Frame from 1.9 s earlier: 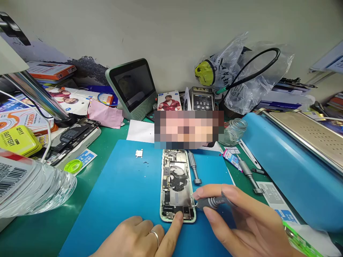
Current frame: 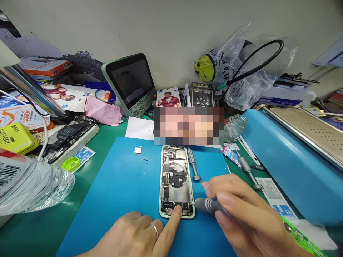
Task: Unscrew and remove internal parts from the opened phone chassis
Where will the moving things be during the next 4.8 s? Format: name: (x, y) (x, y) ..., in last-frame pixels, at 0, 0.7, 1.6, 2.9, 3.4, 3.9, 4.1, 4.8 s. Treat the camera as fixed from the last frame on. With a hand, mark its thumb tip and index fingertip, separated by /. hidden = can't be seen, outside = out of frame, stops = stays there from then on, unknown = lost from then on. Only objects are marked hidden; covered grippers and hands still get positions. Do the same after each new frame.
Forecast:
left hand: (172, 244)/(178, 209) (167, 240)/(178, 209) (171, 244)/(179, 210) unknown
right hand: (222, 208)/(218, 196) (220, 208)/(216, 196) (215, 209)/(219, 196) (212, 210)/(216, 198) (210, 210)/(209, 198) (214, 214)/(210, 202) (211, 212)/(212, 201) (210, 210)/(222, 185)

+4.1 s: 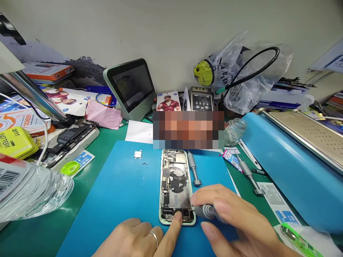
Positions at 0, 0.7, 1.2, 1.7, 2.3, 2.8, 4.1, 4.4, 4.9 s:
gray precision screwdriver: (207, 211) (211, 209) (209, 207) (210, 204) (218, 200) (210, 199) (211, 194) (207, 196) (208, 193)
left hand: (165, 240)/(178, 217) (166, 245)/(179, 218) (164, 242)/(178, 217) outside/(179, 218) outside outside (182, 244)/outside (185, 250)/outside (184, 249)/outside
right hand: (212, 219)/(212, 208) (210, 217)/(221, 192) (207, 214)/(219, 187) (209, 213)/(222, 188) (212, 206)/(229, 180) (206, 206)/(218, 181) (207, 203)/(218, 176) (204, 206)/(214, 178) (205, 200)/(216, 172)

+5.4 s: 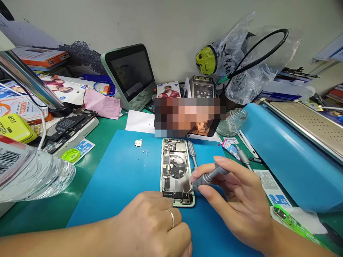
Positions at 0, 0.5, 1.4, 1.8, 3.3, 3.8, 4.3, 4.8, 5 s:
left hand: (186, 226)/(171, 242) (187, 226)/(172, 242) (184, 225)/(171, 242) (183, 224)/(173, 237) (186, 225)/(175, 234) (186, 227)/(177, 233) (187, 226)/(179, 230) (185, 220)/(194, 196) (191, 223)/(192, 193)
right hand: (204, 186)/(218, 157) (206, 187)/(218, 159) (205, 186)/(218, 159) (205, 184)/(218, 157) (204, 186)/(216, 159) (205, 183)/(219, 157) (204, 185)/(216, 159) (207, 182)/(223, 154) (208, 180)/(223, 153)

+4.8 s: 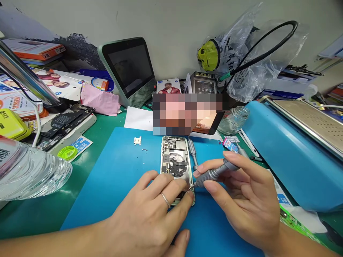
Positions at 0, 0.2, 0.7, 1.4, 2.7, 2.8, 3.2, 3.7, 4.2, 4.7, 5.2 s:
gray precision screwdriver: (213, 173) (214, 172) (215, 168) (215, 167) (219, 164) (220, 164) (222, 162) stops
left hand: (185, 219)/(194, 195) (191, 222)/(192, 192) (192, 223)/(192, 192) (189, 191)/(187, 197) (181, 164)/(182, 173) (181, 165)/(182, 174) (181, 162)/(185, 173) (180, 170)/(192, 168) (183, 168)/(191, 175) (179, 168)/(190, 169) (180, 169)/(188, 174)
right hand: (208, 181)/(227, 153) (210, 179)/(227, 152) (211, 174)/(227, 147) (212, 173)/(229, 147) (219, 162)/(239, 153) (219, 161)/(239, 152) (221, 161)/(241, 153) (222, 159)/(242, 151) stops

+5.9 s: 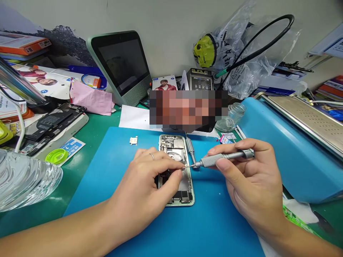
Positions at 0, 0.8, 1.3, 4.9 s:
right hand: (219, 157)/(239, 147) (218, 157)/(238, 148) (219, 155)/(237, 145) (219, 156)/(231, 137)

